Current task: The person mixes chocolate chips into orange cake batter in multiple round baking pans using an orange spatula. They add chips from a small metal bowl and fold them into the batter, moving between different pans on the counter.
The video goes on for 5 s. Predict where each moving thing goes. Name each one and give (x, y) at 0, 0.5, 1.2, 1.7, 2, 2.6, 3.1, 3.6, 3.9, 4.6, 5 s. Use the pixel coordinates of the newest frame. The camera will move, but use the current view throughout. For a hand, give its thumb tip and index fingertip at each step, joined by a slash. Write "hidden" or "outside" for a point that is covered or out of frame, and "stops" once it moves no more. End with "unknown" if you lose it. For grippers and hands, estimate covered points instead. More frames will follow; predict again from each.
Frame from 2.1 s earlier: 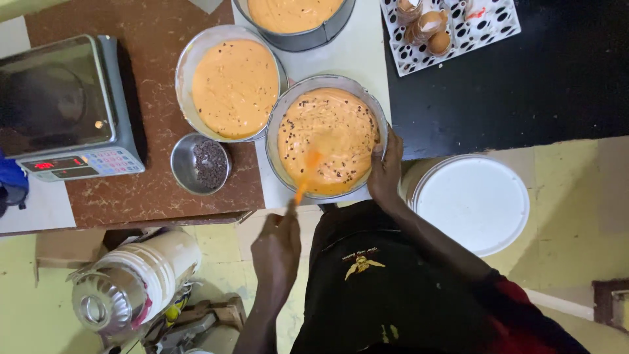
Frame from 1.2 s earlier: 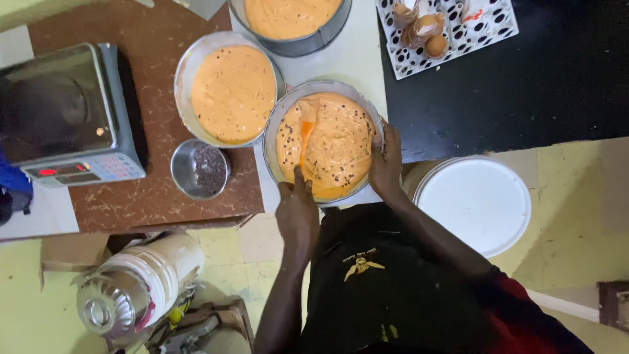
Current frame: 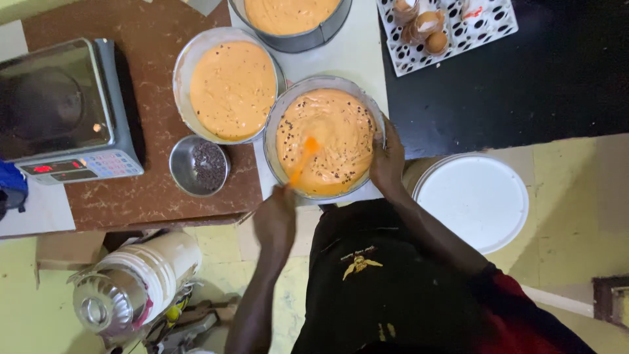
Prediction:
orange spatula: (302, 165) (303, 152) (294, 160) (338, 180) (291, 161) (287, 170) (336, 185) (307, 155) (303, 145) (338, 156) (316, 184)
left hand: (290, 195)/(287, 202) (297, 177)/(293, 183) (281, 188)/(284, 199) (319, 202)/(316, 214) (274, 196)/(277, 205) (270, 202)/(267, 210) (319, 205)/(314, 214) (297, 180)/(294, 194) (285, 177)/(279, 177) (302, 191)/(313, 170) (284, 230)/(297, 203)
right hand: (378, 132)/(375, 113) (391, 119)/(395, 99) (383, 126)/(379, 106) (373, 117)/(372, 95) (377, 84)/(366, 71) (373, 101)/(360, 85) (375, 137)/(375, 114) stops

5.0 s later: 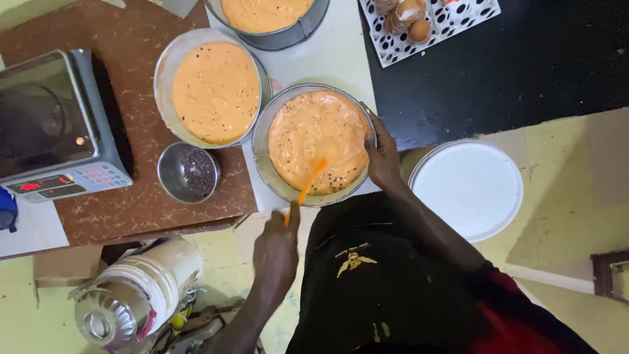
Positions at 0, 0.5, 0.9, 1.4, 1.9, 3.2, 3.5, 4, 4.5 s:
orange spatula: (309, 183) (284, 154) (311, 192) (341, 169) (293, 152) (277, 183) (307, 160) (270, 154) (260, 159)
large round pan of orange batter: (314, 145) (315, 130) (320, 132) (326, 134) stops
left hand: (279, 231)/(290, 203) (269, 186)/(269, 179) (289, 223)/(291, 211) (320, 199)/(323, 188) (276, 187)/(277, 181) (256, 216)/(261, 203) (283, 193)/(287, 178) (245, 192)/(252, 181) (228, 192)/(234, 176)
right hand: (366, 130)/(361, 106) (363, 113)/(364, 91) (365, 106)/(362, 86) (376, 109)/(369, 90) (376, 107)/(369, 89) (374, 113)/(370, 91) (375, 116)/(376, 91) (377, 120)/(375, 98) (375, 113)/(372, 93)

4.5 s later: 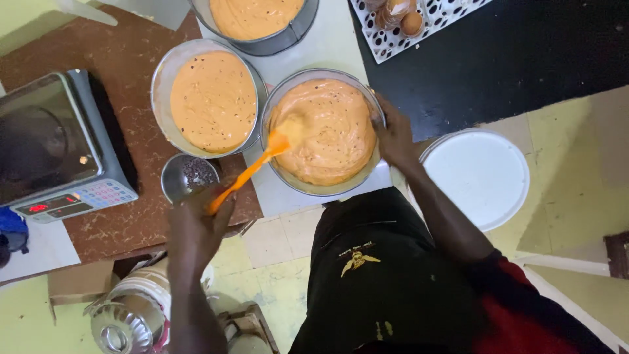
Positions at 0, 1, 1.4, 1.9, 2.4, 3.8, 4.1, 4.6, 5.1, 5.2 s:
orange spatula: (258, 164) (277, 166) (305, 148) (291, 158) (296, 157) (323, 172) (316, 131) (288, 168) (303, 142) (298, 145)
large round pan of orange batter: (323, 132) (325, 132) (323, 130) (322, 131) (319, 130) (319, 111) stops
left hand: (229, 199)/(234, 183) (247, 188)/(254, 182) (284, 171)/(284, 157) (266, 179)/(264, 171) (266, 167)/(271, 167) (303, 197)/(306, 187) (297, 165)/(298, 150) (249, 180)/(260, 171) (266, 156)/(271, 145) (268, 162)/(271, 152)
right hand: (370, 109)/(366, 89) (366, 96)/(359, 80) (382, 129)/(390, 103) (379, 127)/(375, 102) (376, 113)/(368, 91) (374, 122)/(378, 99) (374, 119)/(375, 95) stops

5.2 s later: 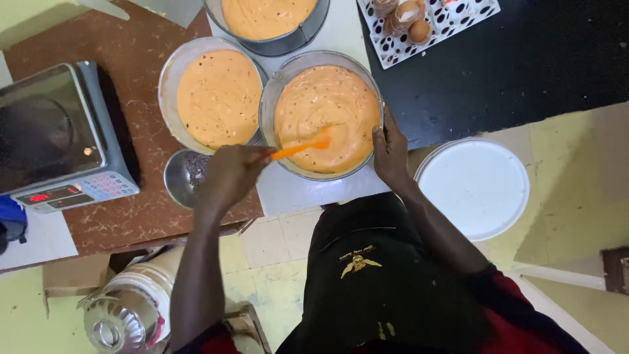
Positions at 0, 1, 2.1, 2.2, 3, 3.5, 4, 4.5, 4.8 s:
orange spatula: (302, 148) (283, 137) (276, 166) (280, 164) (241, 187) (256, 212) (247, 149) (275, 163) (281, 164)
left hand: (272, 162)/(275, 153) (259, 169)/(261, 159) (261, 211)/(264, 213) (259, 212)/(260, 205) (208, 247)/(216, 230) (215, 267)/(228, 243) (222, 158)/(211, 172) (240, 152)/(233, 161) (234, 193)/(237, 197)
right hand: (376, 124)/(382, 99) (376, 126)/(380, 100) (377, 97)/(369, 77) (377, 97)/(368, 76) (377, 95)/(367, 72) (374, 95)/(366, 73) (375, 94)/(365, 72) (375, 94)/(367, 74) (399, 102)/(393, 79)

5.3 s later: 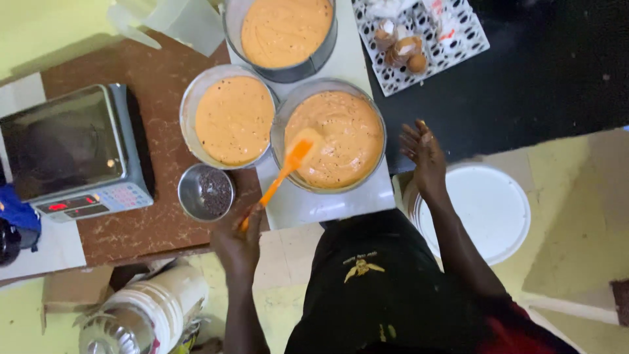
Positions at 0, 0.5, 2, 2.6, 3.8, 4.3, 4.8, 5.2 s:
orange spatula: (282, 176) (198, 198) (184, 203) (290, 211) (447, 192) (536, 197) (574, 210) (560, 217)
small metal bowl of chocolate chips: (206, 192) (206, 192) (219, 212) (320, 252) (494, 229) (626, 204) outside outside
left hand: (256, 207)/(253, 200) (215, 246)/(224, 250) (219, 238)/(212, 232) (294, 258)/(290, 248) (469, 237)/(448, 224) (580, 228)/(558, 222) outside/(607, 230) (625, 249)/(593, 238)
right hand: (424, 134)/(414, 121) (392, 156)/(393, 141) (379, 165)/(376, 159) (394, 263)/(386, 227) (625, 144)/(622, 144) outside outside (593, 88)/(596, 80)

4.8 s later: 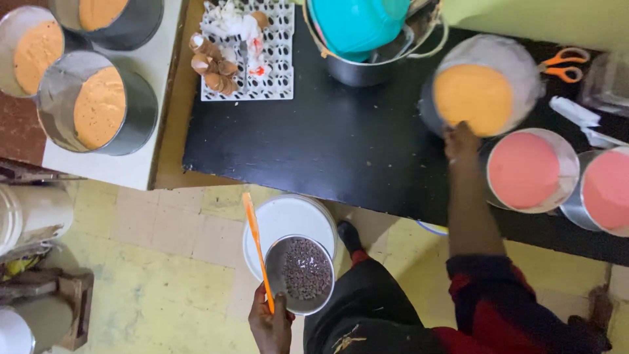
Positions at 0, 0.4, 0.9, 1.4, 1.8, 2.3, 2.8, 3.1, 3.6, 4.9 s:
orange spatula: (258, 251) (233, 249) (180, 296) outside outside outside outside outside outside outside
small metal bowl of chocolate chips: (299, 275) (277, 272) (227, 307) outside outside outside outside outside outside outside
smaller round pan of orange batter: (482, 90) (399, 140) (316, 225) outside outside outside outside outside stops
left hand: (279, 291)/(275, 278) (260, 294)/(254, 278) (212, 332)/(207, 320) outside outside outside outside outside outside outside
right hand: (449, 124)/(457, 124) (384, 175)/(389, 169) (356, 226)/(353, 215) (245, 301)/(249, 283) (134, 279)/(133, 271) (9, 181)/(20, 171) outside outside outside outside

